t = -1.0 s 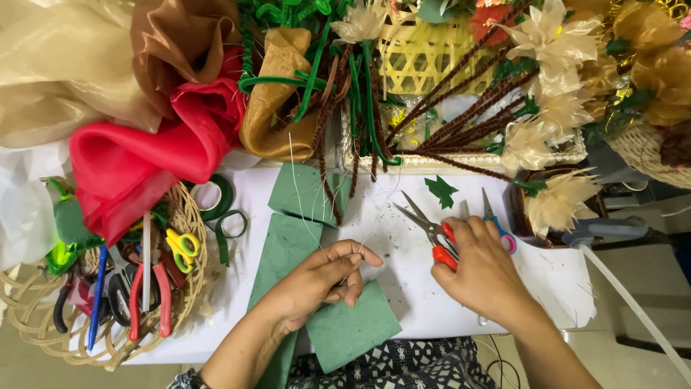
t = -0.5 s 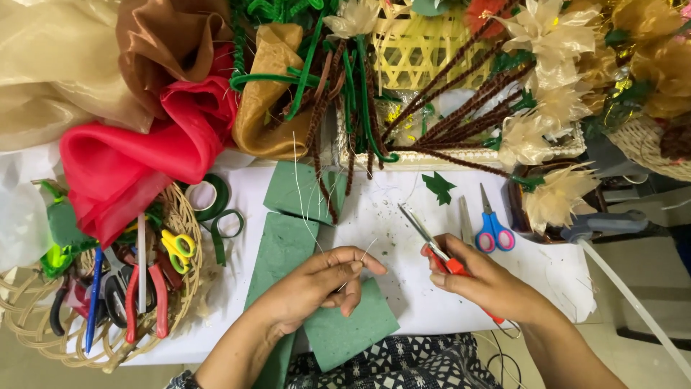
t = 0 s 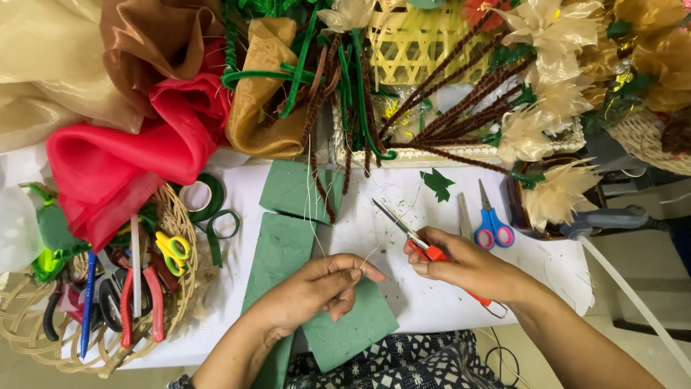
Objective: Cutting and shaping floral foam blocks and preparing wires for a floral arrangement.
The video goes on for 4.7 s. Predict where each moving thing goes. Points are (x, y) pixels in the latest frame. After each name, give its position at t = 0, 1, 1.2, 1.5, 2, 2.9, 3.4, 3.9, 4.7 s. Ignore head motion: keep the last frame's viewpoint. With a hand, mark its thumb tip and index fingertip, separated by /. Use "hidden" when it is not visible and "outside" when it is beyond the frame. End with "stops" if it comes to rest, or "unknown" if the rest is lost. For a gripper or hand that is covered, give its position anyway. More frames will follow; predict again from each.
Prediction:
red-handled snips: (430, 252) (422, 250) (418, 246) (415, 245) (415, 251) (416, 255) (416, 259) (418, 254) (415, 277)
thin floral wires: (326, 257) (333, 254) (333, 254) (335, 249) (341, 251) (343, 248) (344, 248) (339, 243) (350, 246)
left hand: (356, 273)/(382, 279) (358, 270)/(381, 282) (354, 270)/(377, 278) (353, 266)/(373, 268) (355, 270)/(375, 272) (357, 271)/(376, 264) (350, 271)/(372, 258) (348, 262)/(366, 265) (376, 261)/(394, 278)
right hand: (416, 266)/(408, 243) (412, 271)/(411, 264) (415, 267)/(412, 267) (410, 264)/(425, 269) (409, 270)/(424, 274) (410, 274)/(426, 281) (413, 277)/(429, 282) (411, 272)/(419, 282) (410, 300)/(395, 287)

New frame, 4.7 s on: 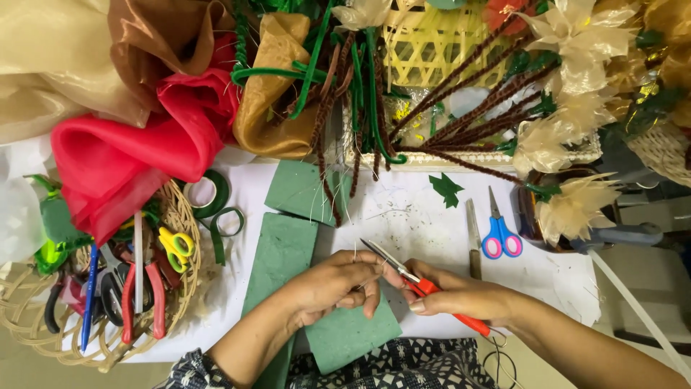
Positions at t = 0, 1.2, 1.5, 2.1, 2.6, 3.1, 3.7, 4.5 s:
red-handled snips: (420, 285) (412, 266) (411, 263) (410, 264) (431, 258) (438, 266) (446, 271) (436, 259)
thin floral wires: (355, 251) (364, 230) (365, 227) (370, 230) (374, 229) (379, 224) (377, 250) (362, 262)
left hand: (382, 268)/(399, 286) (378, 246)/(391, 262) (377, 244)/(388, 260) (374, 245)/(387, 258) (369, 244)/(383, 248) (379, 234)/(384, 208) (383, 263)/(402, 267) (346, 226)/(389, 242)
right hand: (415, 308)/(399, 293) (407, 286)/(407, 286) (405, 285)/(407, 286) (403, 286)/(409, 285) (422, 278)/(429, 284) (428, 286)/(424, 282) (436, 297)/(419, 275) (423, 279)/(419, 274)

